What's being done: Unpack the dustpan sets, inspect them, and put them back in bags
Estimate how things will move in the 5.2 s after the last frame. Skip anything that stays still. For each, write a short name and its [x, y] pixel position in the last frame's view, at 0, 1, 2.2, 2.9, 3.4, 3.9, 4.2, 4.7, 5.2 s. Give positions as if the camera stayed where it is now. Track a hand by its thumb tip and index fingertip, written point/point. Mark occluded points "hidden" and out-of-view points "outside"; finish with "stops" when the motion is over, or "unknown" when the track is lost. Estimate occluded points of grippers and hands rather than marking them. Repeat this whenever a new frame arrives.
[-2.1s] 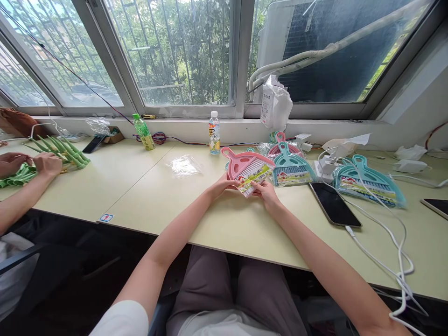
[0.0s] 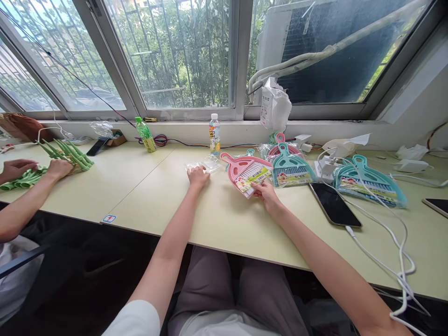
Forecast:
clear plastic bag: [202, 166] [207, 158] [201, 154] [214, 155] [213, 150] [221, 156] [223, 155] [227, 149] [231, 152]
left hand: [207, 173]/[206, 170] [210, 169]/[218, 167] [208, 172]/[211, 154] [220, 174]/[233, 166] [219, 162]/[221, 153] [224, 164]/[230, 156] [227, 165]/[229, 152] [215, 161]/[200, 158] [226, 166]/[228, 162]

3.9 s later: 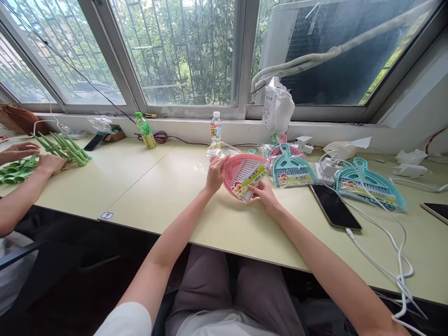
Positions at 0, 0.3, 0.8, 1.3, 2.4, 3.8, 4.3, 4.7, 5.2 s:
clear plastic bag: [223, 155] [226, 154] [229, 148] [234, 151] [236, 154] [225, 146] [221, 147] stops
left hand: [226, 163]/[231, 155] [229, 164]/[231, 151] [216, 159]/[201, 156] [228, 165]/[229, 161] [239, 174]/[238, 166] [218, 161]/[220, 159] [218, 164]/[217, 159] [208, 162]/[215, 161] [221, 168]/[215, 158]

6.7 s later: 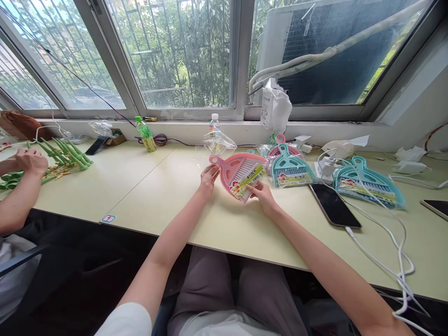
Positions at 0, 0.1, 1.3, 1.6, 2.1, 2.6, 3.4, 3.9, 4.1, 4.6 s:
pink dustpan and brush set: [242, 174] [242, 174] [242, 174] [242, 174] [241, 175] [240, 175] [238, 175] [238, 175] [241, 174] [251, 170]
clear plastic bag: [219, 146] [219, 146] [221, 149] [223, 148] [222, 150] [218, 148] [215, 148] [214, 148] [219, 153] [227, 157]

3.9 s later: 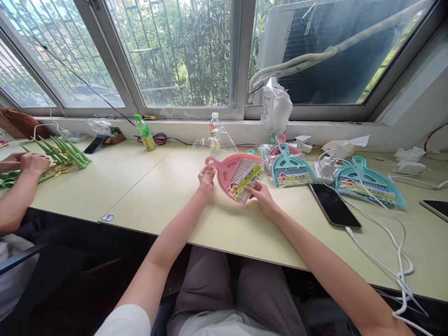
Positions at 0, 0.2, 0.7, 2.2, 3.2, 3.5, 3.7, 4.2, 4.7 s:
pink dustpan and brush set: [238, 175] [241, 173] [251, 169] [247, 171] [250, 170] [256, 166] [247, 171] [252, 167] [251, 170]
clear plastic bag: [214, 147] [219, 152] [227, 156] [221, 161] [224, 154] [228, 155] [233, 154] [233, 154] [239, 158]
left hand: [216, 170]/[212, 167] [224, 167]/[218, 160] [242, 181]/[238, 163] [225, 163]/[228, 165] [225, 167]/[228, 159] [232, 170]/[237, 163] [234, 172]/[238, 168] [239, 180]/[245, 176] [240, 175]/[243, 169]
right hand: [244, 186]/[244, 185] [246, 184]/[246, 183] [253, 181]/[254, 179] [249, 182]/[250, 181] [252, 181]/[254, 180] [256, 178]/[258, 178] [251, 181]/[252, 180] stops

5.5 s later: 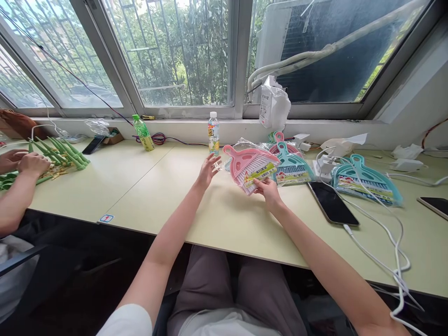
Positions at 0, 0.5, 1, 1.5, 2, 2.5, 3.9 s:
pink dustpan and brush set: [252, 168] [245, 172] [249, 170] [251, 170] [247, 173] stops
clear plastic bag: [239, 157] [240, 161] [244, 161] [244, 163] [242, 165] [242, 166] [240, 170]
left hand: [218, 159]/[217, 153] [222, 162]/[219, 159] [249, 180]/[243, 162] [246, 179]/[251, 177] [240, 172]/[245, 171] [237, 178]/[244, 177] [248, 183]/[252, 172]

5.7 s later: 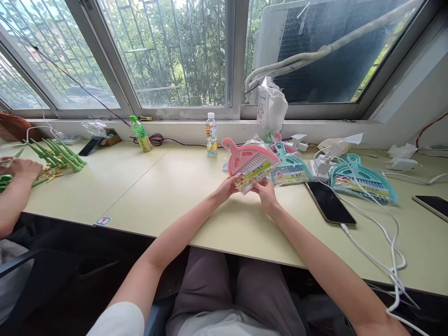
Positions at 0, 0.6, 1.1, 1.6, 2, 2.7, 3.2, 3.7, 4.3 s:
pink dustpan and brush set: [251, 163] [252, 164] [252, 167] [252, 167] [252, 164] [247, 162] [234, 157] [236, 163] [239, 167]
clear plastic bag: [251, 162] [251, 165] [252, 168] [252, 168] [252, 165] [247, 164] [235, 159] [237, 166] [239, 169]
left hand: [243, 174]/[247, 173] [248, 180]/[245, 176] [247, 184]/[245, 178] [244, 183]/[244, 177] [245, 179]/[246, 172] [238, 177]/[238, 169] [224, 169]/[225, 166] [223, 171]/[226, 169] [226, 174]/[229, 174]
right hand: [250, 178]/[252, 177] [251, 178]/[253, 176] [262, 171]/[262, 173] [269, 169]/[268, 171] [264, 171]/[264, 172] [267, 167]/[260, 171] [269, 170]/[264, 164] [261, 175]/[256, 165] [259, 173]/[256, 174]

